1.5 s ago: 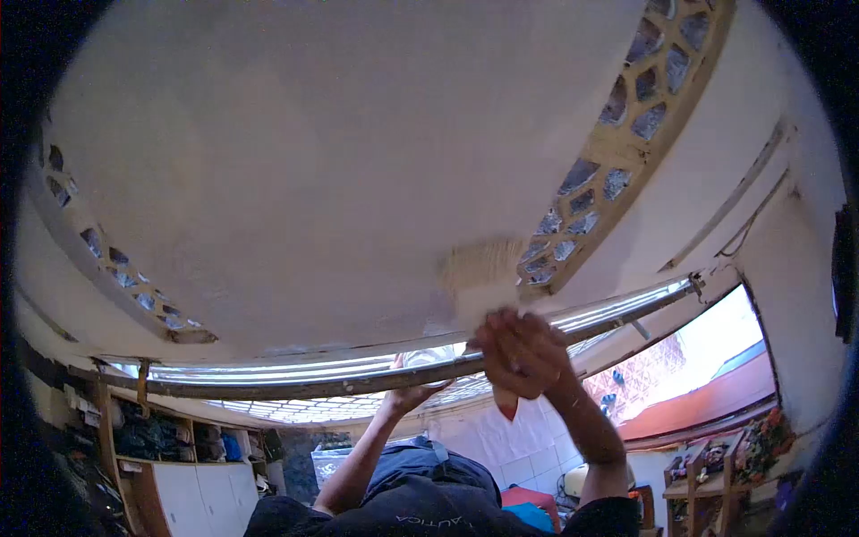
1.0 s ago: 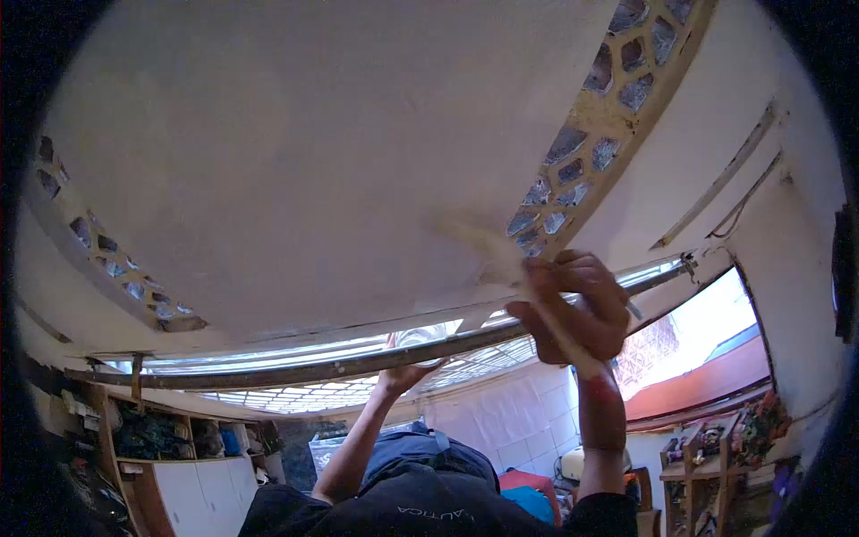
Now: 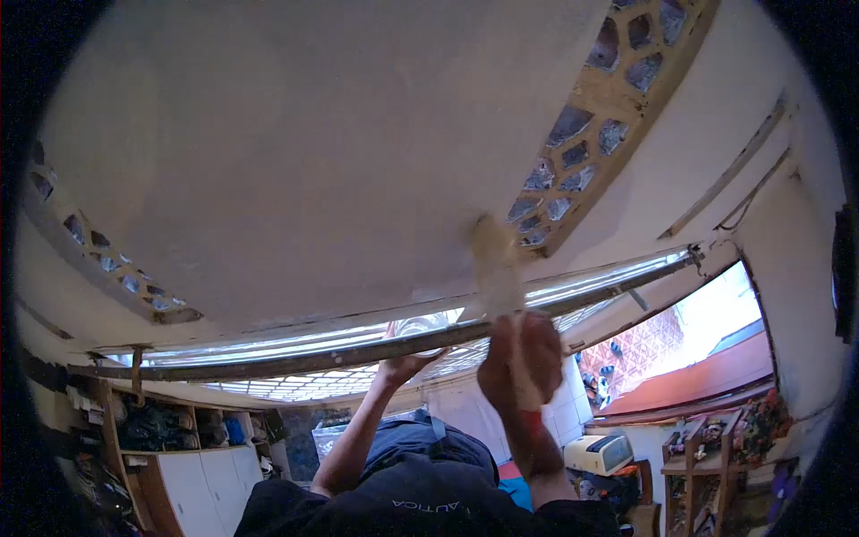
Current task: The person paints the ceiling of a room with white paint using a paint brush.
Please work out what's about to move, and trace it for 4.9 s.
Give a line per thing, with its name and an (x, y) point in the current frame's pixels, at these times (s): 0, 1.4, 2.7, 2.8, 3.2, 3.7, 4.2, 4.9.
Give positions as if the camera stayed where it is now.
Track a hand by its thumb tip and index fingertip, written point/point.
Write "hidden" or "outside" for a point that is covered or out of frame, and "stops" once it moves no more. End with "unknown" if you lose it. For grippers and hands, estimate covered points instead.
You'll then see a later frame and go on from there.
wooden paint brush with red tip: (507, 306) (464, 406) (477, 401) (481, 401) (480, 406) (484, 400) stops
plastic cup of white paint: (419, 336) (443, 396) (441, 392) stops
left hand: (446, 349)/(435, 331) (454, 407)/(439, 373) stops
right hand: (498, 322)/(511, 315) (460, 397)/(463, 398) (473, 395)/(482, 403) (479, 395)/(484, 405) (474, 404)/(478, 416) (487, 399)/(485, 404) stops

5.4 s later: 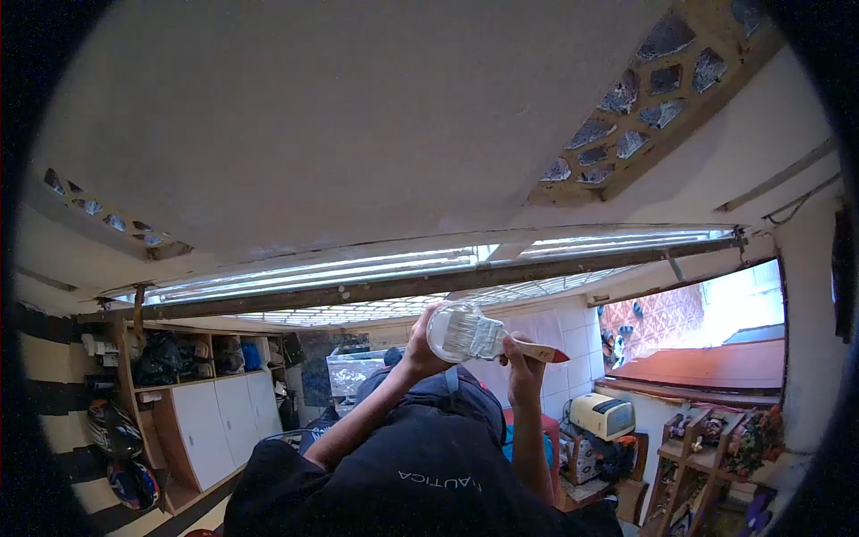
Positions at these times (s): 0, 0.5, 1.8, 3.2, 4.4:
wooden paint brush with red tip: (501, 342) (500, 337) (509, 333) (547, 306) (636, 266)
plastic cup of white paint: (455, 332) (456, 327) (453, 320) (461, 300) (450, 285)
left hand: (473, 349)/(457, 306) (475, 345)/(458, 302) (470, 337)/(466, 307) (477, 326)/(468, 282) (474, 307)/(457, 268)
right hand: (505, 341)/(505, 345) (505, 337)/(505, 335) (504, 332)/(507, 336) (536, 322)/(552, 303) (596, 256)/(621, 229)

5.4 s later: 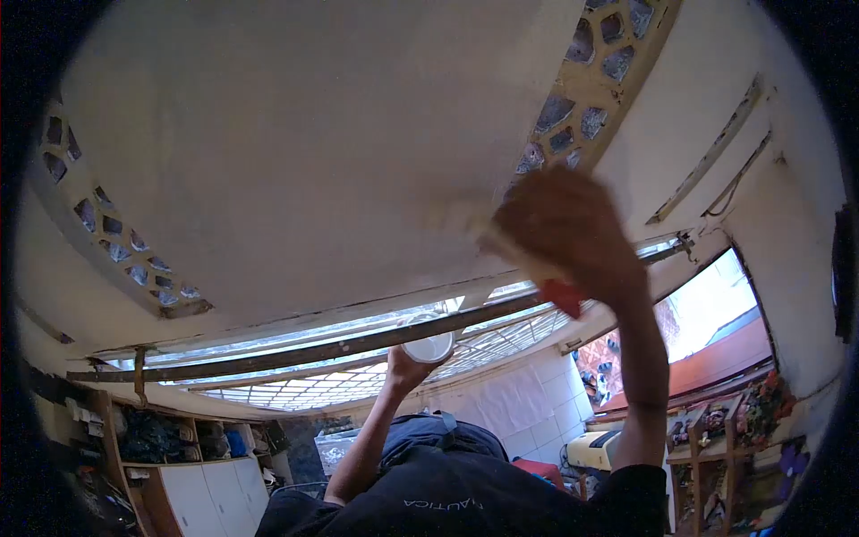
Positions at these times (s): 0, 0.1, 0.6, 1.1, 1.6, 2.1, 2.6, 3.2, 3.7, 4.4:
wooden paint brush with red tip: (499, 244) (567, 167) (463, 308) (463, 291) (468, 315) (518, 269) (640, 110) (620, 125) (461, 220) (451, 329)
left hand: (451, 354)/(431, 328) (452, 354)/(430, 324) (448, 358)/(433, 337) (450, 363)/(433, 345) (449, 363)/(428, 342) (452, 360)/(432, 343) (452, 362)/(429, 340) (447, 364)/(429, 340) (444, 360)/(424, 339) (450, 365)/(431, 344)
right hand: (503, 257)/(494, 229) (541, 210)/(550, 179) (477, 317)/(474, 313) (479, 300)/(465, 289) (480, 320)/(471, 298) (509, 289)/(498, 250) (564, 147)/(583, 97) (574, 132)/(591, 104) (483, 225)/(464, 194) (466, 337)/(452, 321)

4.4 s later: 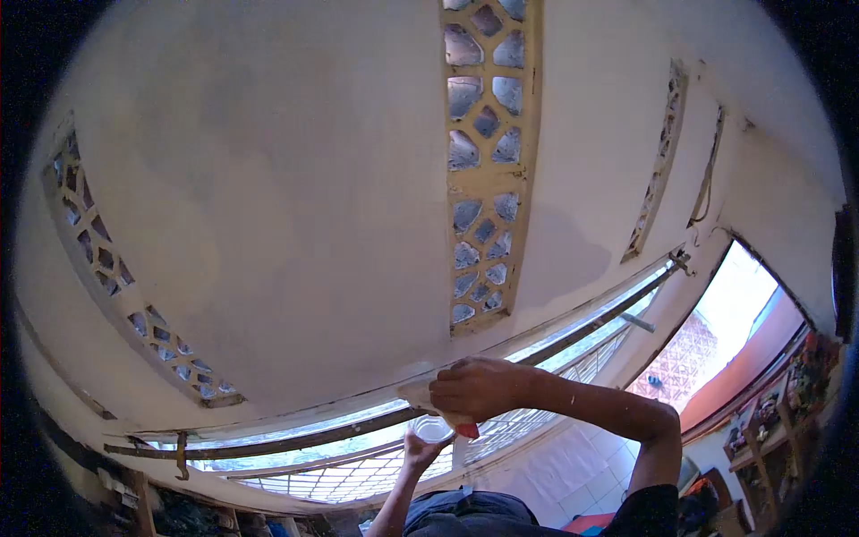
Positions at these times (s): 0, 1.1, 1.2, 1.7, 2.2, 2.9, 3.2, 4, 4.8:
wooden paint brush with red tip: (436, 403) (442, 273) (479, 138) (430, 390) (404, 125) (457, 30) (436, 204) (438, 81) (447, 62)
right hand: (452, 408)/(434, 396) (450, 277)/(438, 257) (455, 158)/(441, 136) (444, 399)/(435, 387) (408, 142)/(390, 115) (442, 75)/(407, 30) (459, 219)/(434, 207) (439, 91)/(428, 67) (429, 82)/(414, 57)

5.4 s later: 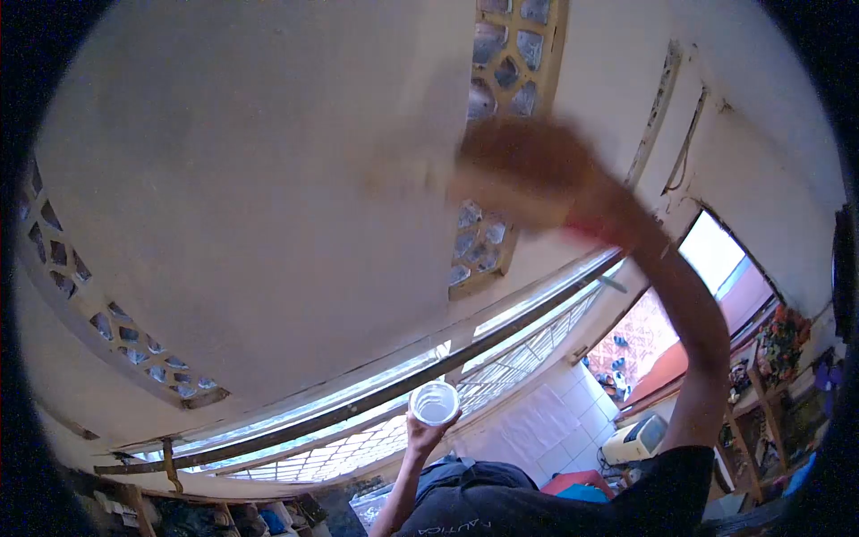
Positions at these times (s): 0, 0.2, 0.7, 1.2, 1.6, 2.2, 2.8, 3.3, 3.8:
wooden paint brush with red tip: (476, 191) outside (451, 341) (453, 31) (444, 328) (449, 329) (457, 211) (502, 387) (512, 422)
plastic cup of white paint: (434, 403) (433, 403) (428, 409) (436, 408) (431, 411) (432, 412) (434, 415) (439, 422) (472, 426)
left hand: (459, 414)/(438, 397) (458, 413)/(433, 395) (453, 420)/(432, 402) (458, 417)/(434, 399) (457, 422)/(431, 403) (457, 422)/(436, 404) (462, 424)/(439, 404) (462, 432)/(442, 409) (492, 440)/(478, 409)
right hand: (466, 215)/(455, 180) outside (474, 352)/(451, 332) (473, 51)/(441, 10) (458, 343)/(436, 323) (466, 328)/(447, 321) (465, 221)/(460, 198) (497, 392)/(501, 382) (522, 420)/(522, 423)

